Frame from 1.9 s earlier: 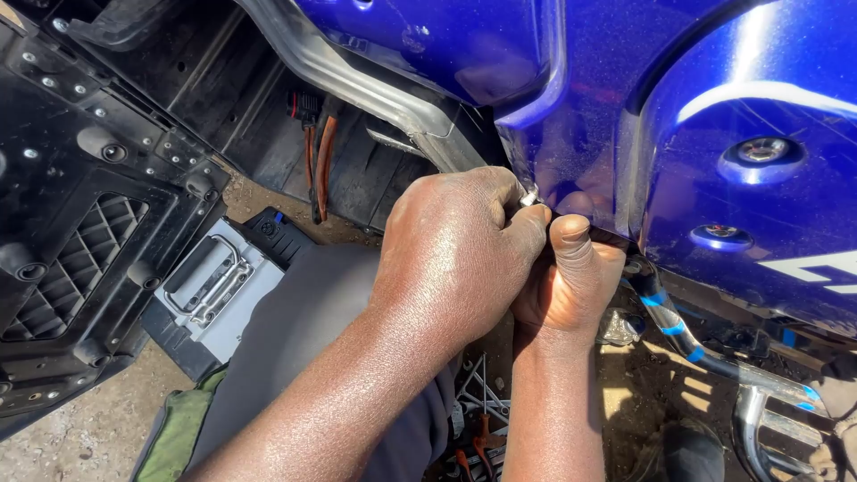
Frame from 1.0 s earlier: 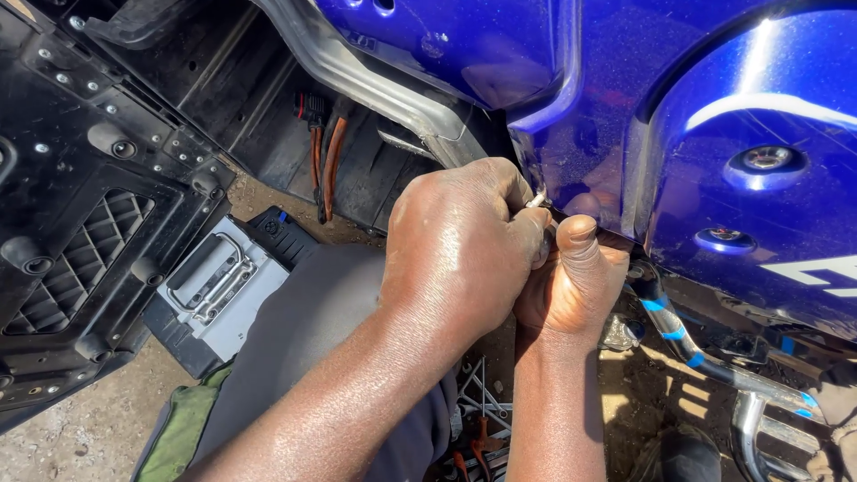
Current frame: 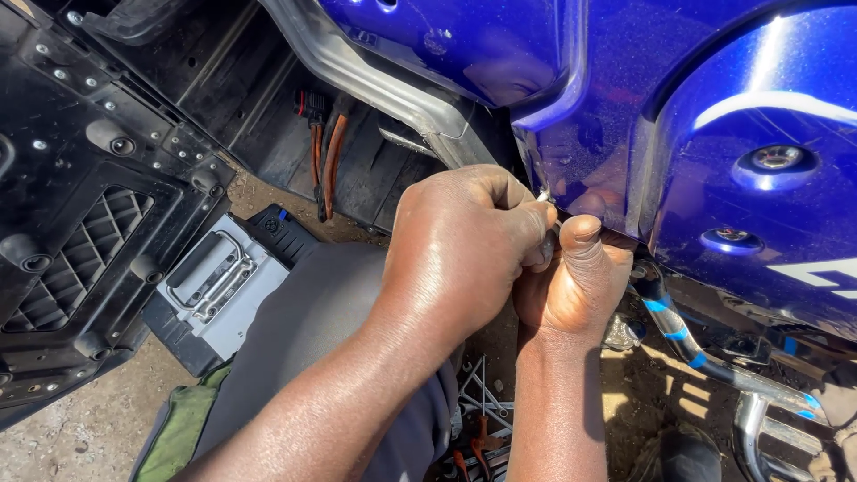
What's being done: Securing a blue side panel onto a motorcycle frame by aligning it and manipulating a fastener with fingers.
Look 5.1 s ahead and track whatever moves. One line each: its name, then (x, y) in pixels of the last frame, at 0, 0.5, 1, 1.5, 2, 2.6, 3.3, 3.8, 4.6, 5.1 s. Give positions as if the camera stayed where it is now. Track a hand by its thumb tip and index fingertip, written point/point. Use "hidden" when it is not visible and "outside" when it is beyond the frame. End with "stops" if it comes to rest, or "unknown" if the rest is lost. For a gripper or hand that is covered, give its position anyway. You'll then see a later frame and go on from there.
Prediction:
left hand: (538, 214)/(532, 250) (537, 210)/(528, 267) (533, 217)/(531, 248) (549, 211)/(535, 254) (545, 212)/(541, 258) (529, 206)/(552, 250) (537, 224)/(523, 248) (544, 216)/(534, 265) (539, 212)/(524, 278) (539, 218)/(536, 259)
right hand: (589, 222)/(591, 188) (585, 221)/(577, 189) (579, 225)/(594, 178) (583, 220)/(590, 183) (581, 222)/(605, 169) (596, 222)/(575, 209) (580, 228)/(610, 167) (581, 224)/(593, 182) (582, 225)/(582, 189) (587, 225)/(584, 197)

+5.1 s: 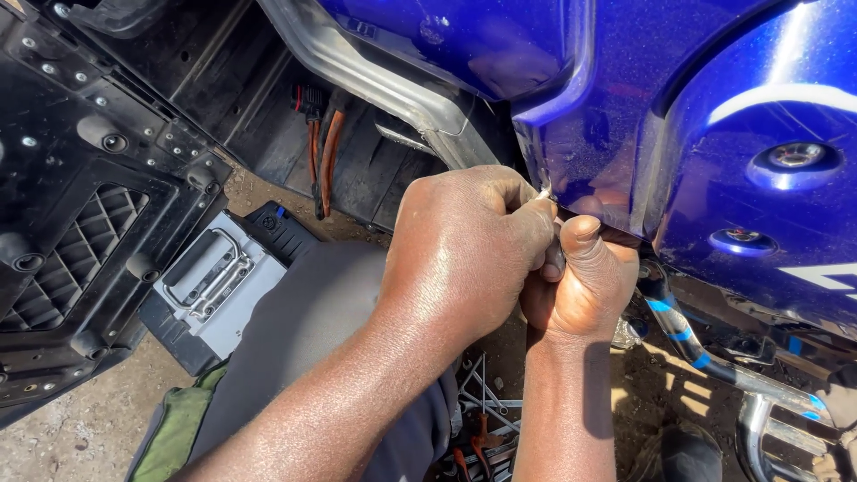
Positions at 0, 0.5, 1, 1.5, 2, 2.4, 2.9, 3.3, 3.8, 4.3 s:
left hand: (539, 214)/(536, 256) (538, 206)/(535, 258) (532, 198)/(544, 238) (544, 215)/(534, 249) (546, 204)/(537, 243) (540, 205)/(537, 256) (540, 195)/(555, 230) (547, 206)/(537, 257) (538, 189)/(554, 225) (532, 191)/(556, 232)
right hand: (588, 221)/(585, 191) (578, 220)/(585, 167) (592, 225)/(569, 188) (585, 214)/(565, 229) (581, 218)/(605, 162) (584, 218)/(605, 164) (599, 221)/(583, 206) (592, 220)/(586, 198) (609, 221)/(558, 212) (603, 220)/(570, 223)

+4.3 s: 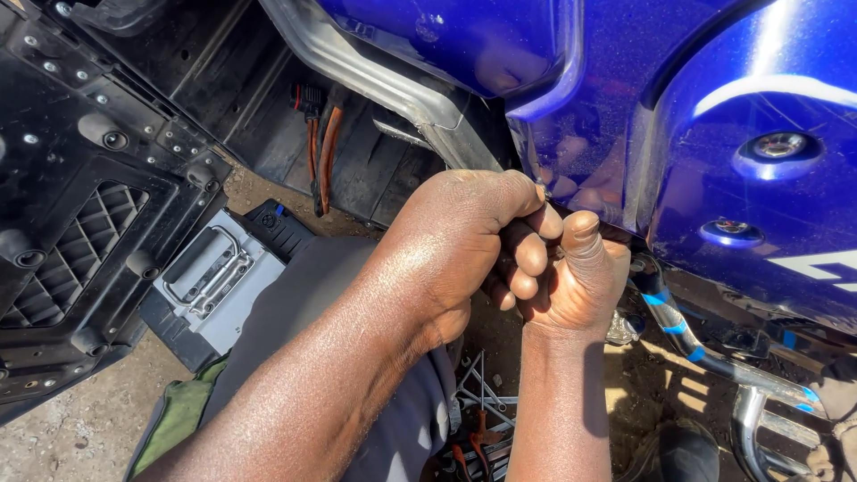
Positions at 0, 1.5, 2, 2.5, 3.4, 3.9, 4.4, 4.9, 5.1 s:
left hand: (525, 191)/(549, 231) (529, 197)/(515, 249) (530, 210)/(499, 238) (530, 223)/(536, 243) (527, 212)/(516, 245) (536, 208)/(541, 242) (531, 212)/(505, 244) (540, 196)/(539, 240) (537, 199)/(548, 235)
right hand: (593, 219)/(562, 223) (580, 220)/(592, 160) (582, 222)/(590, 164) (593, 225)/(583, 183) (592, 220)/(580, 189) (589, 228)/(591, 168) (586, 223)/(596, 164) (569, 208)/(580, 181) (574, 208)/(577, 181)

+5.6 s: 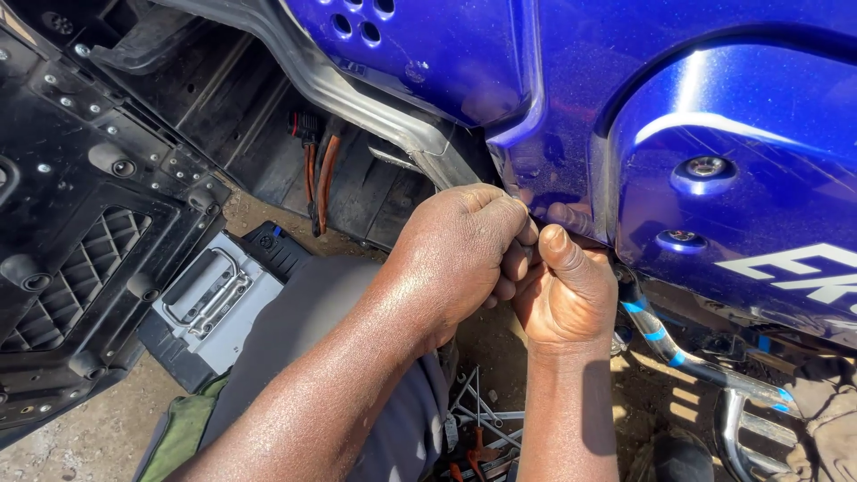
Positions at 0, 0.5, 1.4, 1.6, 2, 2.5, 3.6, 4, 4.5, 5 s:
left hand: (514, 216)/(527, 249) (511, 224)/(528, 251) (523, 220)/(531, 250) (523, 222)/(541, 239) (527, 227)/(527, 246) (518, 228)/(511, 236) (517, 224)/(522, 249) (520, 227)/(529, 245) (519, 225)/(536, 242) (523, 232)/(512, 248)
right hand: (552, 234)/(547, 212) (557, 241)/(560, 208) (543, 234)/(538, 229) (541, 246)/(542, 242) (541, 247)/(544, 247) (544, 244)/(545, 227) (551, 237)/(554, 215) (557, 232)/(551, 228) (559, 233)/(547, 239) (571, 220)/(556, 216)

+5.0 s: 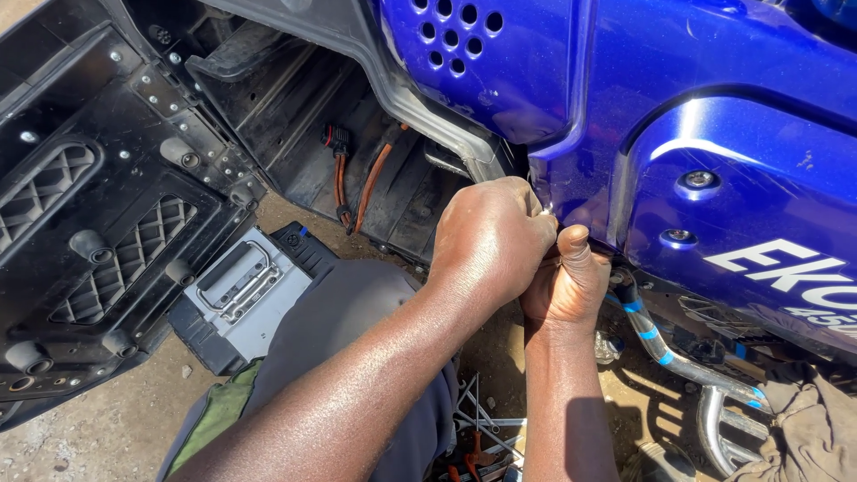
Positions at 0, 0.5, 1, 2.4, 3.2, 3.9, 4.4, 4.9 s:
left hand: (544, 228)/(533, 241) (541, 229)/(537, 247) (539, 235)/(532, 249) (543, 228)/(545, 249) (540, 220)/(533, 221) (533, 218)/(523, 229) (540, 227)/(537, 242) (536, 224)/(532, 243)
right hand: (581, 222)/(568, 220) (584, 214)/(569, 224) (579, 220)/(563, 228) (585, 219)/(562, 243) (589, 223)/(566, 254) (581, 229)/(568, 215) (586, 219)/(563, 247) (574, 226)/(552, 247)

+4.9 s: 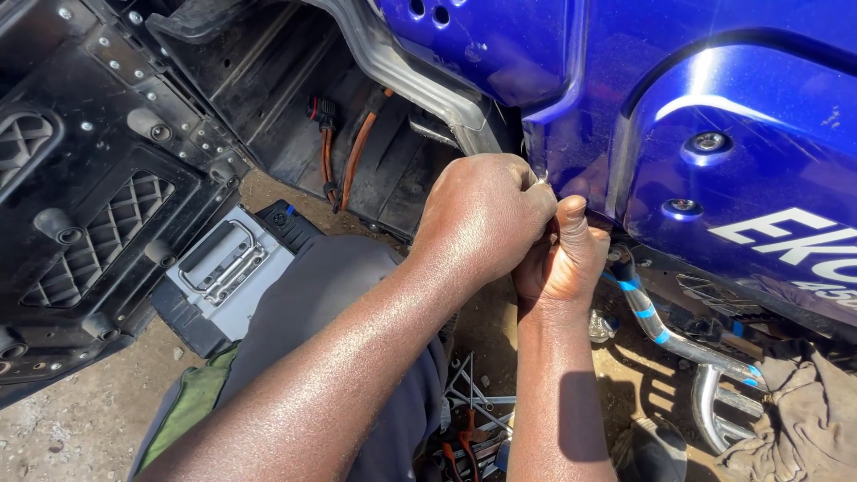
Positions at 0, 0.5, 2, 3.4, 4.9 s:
left hand: (537, 200)/(532, 222) (540, 202)/(531, 223) (536, 192)/(527, 224) (540, 202)/(545, 225) (532, 187)/(552, 209)

